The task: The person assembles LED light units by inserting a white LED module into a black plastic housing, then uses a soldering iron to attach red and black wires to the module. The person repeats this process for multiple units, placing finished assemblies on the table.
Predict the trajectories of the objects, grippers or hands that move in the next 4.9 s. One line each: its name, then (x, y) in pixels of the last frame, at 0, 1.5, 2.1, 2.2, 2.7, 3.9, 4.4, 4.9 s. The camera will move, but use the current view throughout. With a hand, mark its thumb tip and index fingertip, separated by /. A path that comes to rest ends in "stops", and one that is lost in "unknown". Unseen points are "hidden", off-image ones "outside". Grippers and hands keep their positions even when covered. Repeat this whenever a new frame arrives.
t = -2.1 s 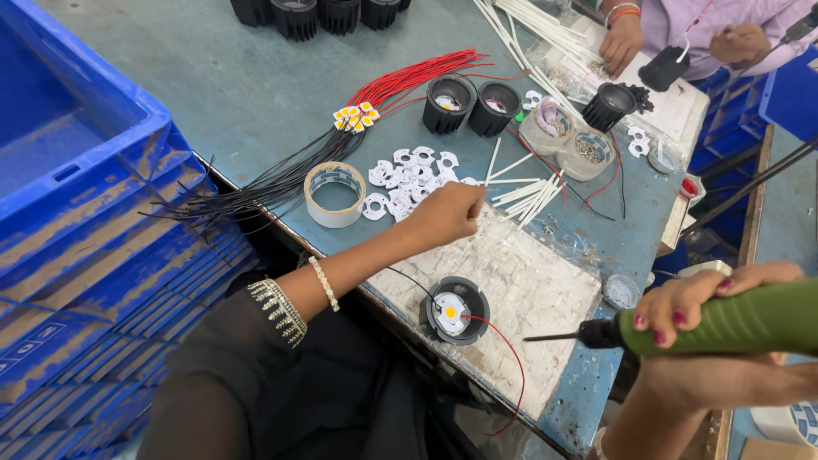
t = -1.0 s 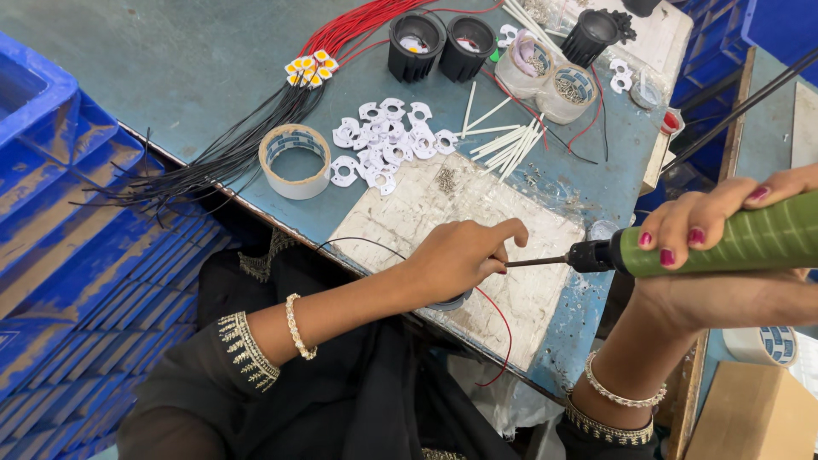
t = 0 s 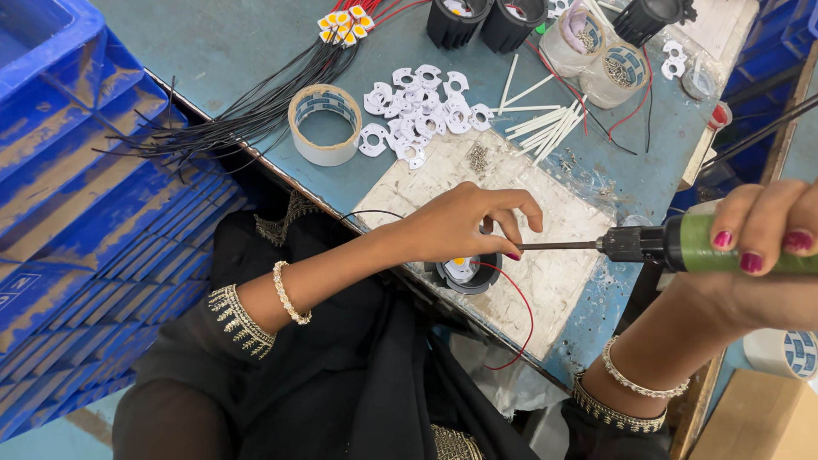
green electric screwdriver: (722, 243) (702, 174) (706, 190) (708, 192) (722, 199) (710, 222) (746, 240) (792, 262)
black housing with wired LED module: (468, 266) (468, 266) (468, 266) (468, 266) (468, 266) (468, 266) (468, 266) (465, 247)
left hand: (513, 254)/(531, 226) (447, 275)/(451, 257) (469, 268)/(469, 248) (462, 257)/(463, 248) (466, 251)/(462, 246) (464, 245)/(482, 242) (481, 313)/(436, 240) (450, 279)/(453, 213)
right hand: outside/(798, 257) (798, 271)/(692, 187) (796, 278)/(707, 195) (799, 280)/(709, 197) (815, 287)/(731, 204) (804, 273)/(732, 215) unknown

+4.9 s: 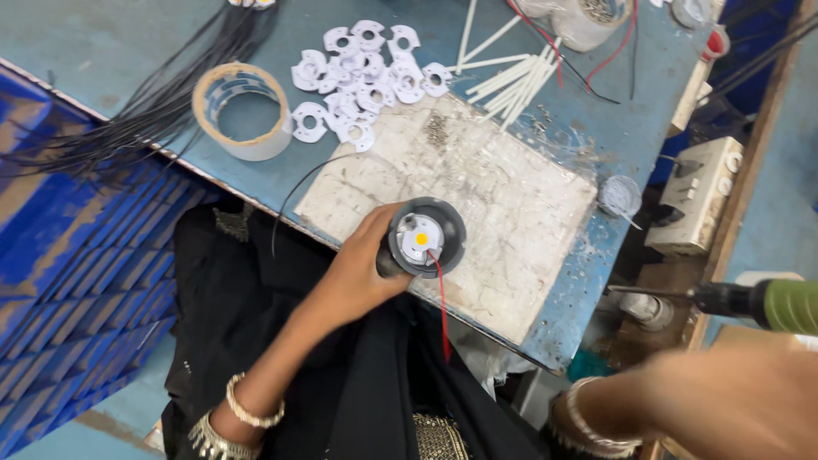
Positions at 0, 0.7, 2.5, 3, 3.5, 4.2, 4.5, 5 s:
green electric screwdriver: (773, 304) (699, 232) (699, 232) (699, 232) (693, 238) (602, 219) (577, 232) (585, 246)
left hand: (409, 277)/(403, 205) (391, 245)/(394, 222) (400, 245)/(399, 221) (398, 250)/(399, 225) (396, 254)/(402, 231) (401, 253)/(405, 230) (404, 248)/(408, 227) (406, 245)/(408, 226)
right hand: (807, 350)/outside (427, 284)/(432, 238) unknown

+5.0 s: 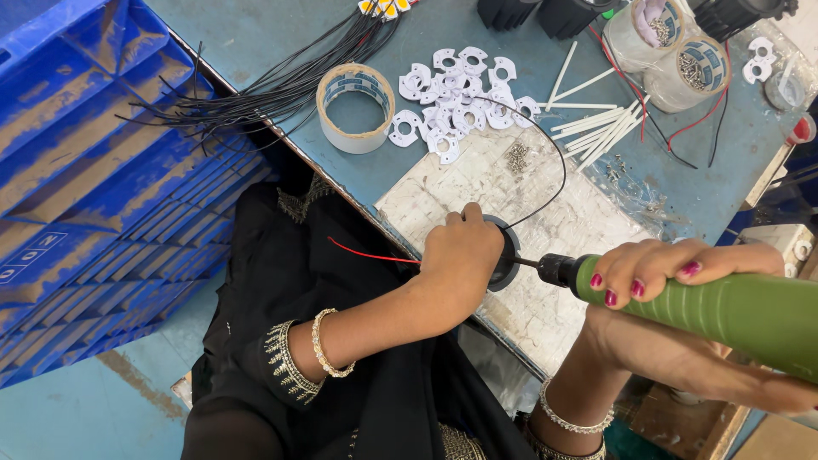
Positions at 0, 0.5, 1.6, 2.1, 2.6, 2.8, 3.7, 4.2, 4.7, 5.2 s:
green electric screwdriver: (703, 304) (704, 273) (708, 260) (675, 243) (662, 210) (699, 253) (678, 249) (645, 206) (673, 259) hidden
left hand: (468, 263)/(474, 246) (471, 263)/(475, 247) (469, 266)/(475, 248) (470, 266)/(476, 248) (474, 259)/(475, 246) (477, 262)/(478, 243) (472, 298)/(489, 222) (467, 296)/(489, 220) (467, 300)/(484, 223) (476, 285)/(484, 212)
right hand: (807, 429)/(679, 290) outside/(669, 259) (787, 354)/(629, 235) (649, 234)/(641, 219) (605, 210)/(618, 214) (646, 213)/(652, 218) (610, 229)/(613, 235) (568, 210)/(579, 225) (624, 220)/(626, 227) (791, 278)/(811, 256)

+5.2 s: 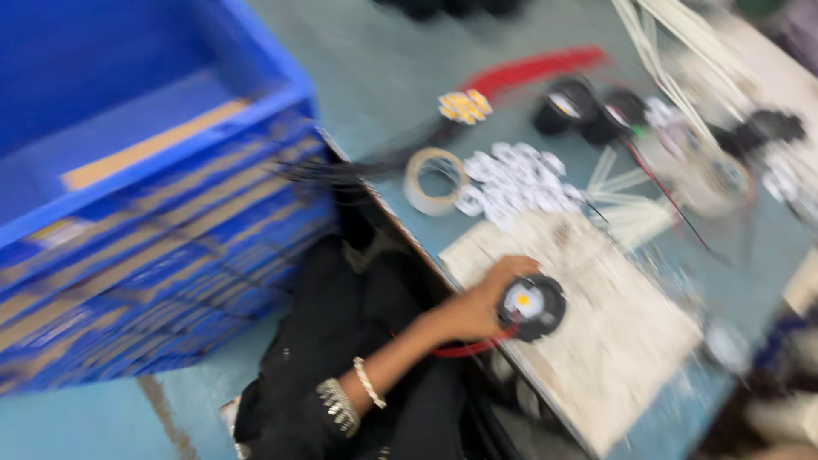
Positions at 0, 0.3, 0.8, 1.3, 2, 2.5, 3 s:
black housing with wired LED module: (530, 307) (551, 281) (534, 276) (531, 273) (512, 261) (515, 270) (525, 264)
left hand: (526, 335)/(537, 270) (536, 303)/(542, 251) (527, 294)/(544, 260) (526, 294)/(526, 247) (486, 252)/(498, 230) (494, 266)/(503, 234) (503, 258)/(511, 226)
right hand: outside (559, 269)/(575, 238) (547, 244)/(547, 231) (594, 225)/(587, 219) (570, 306)/(560, 307) (539, 285)/(534, 292) (544, 275)/(540, 281)

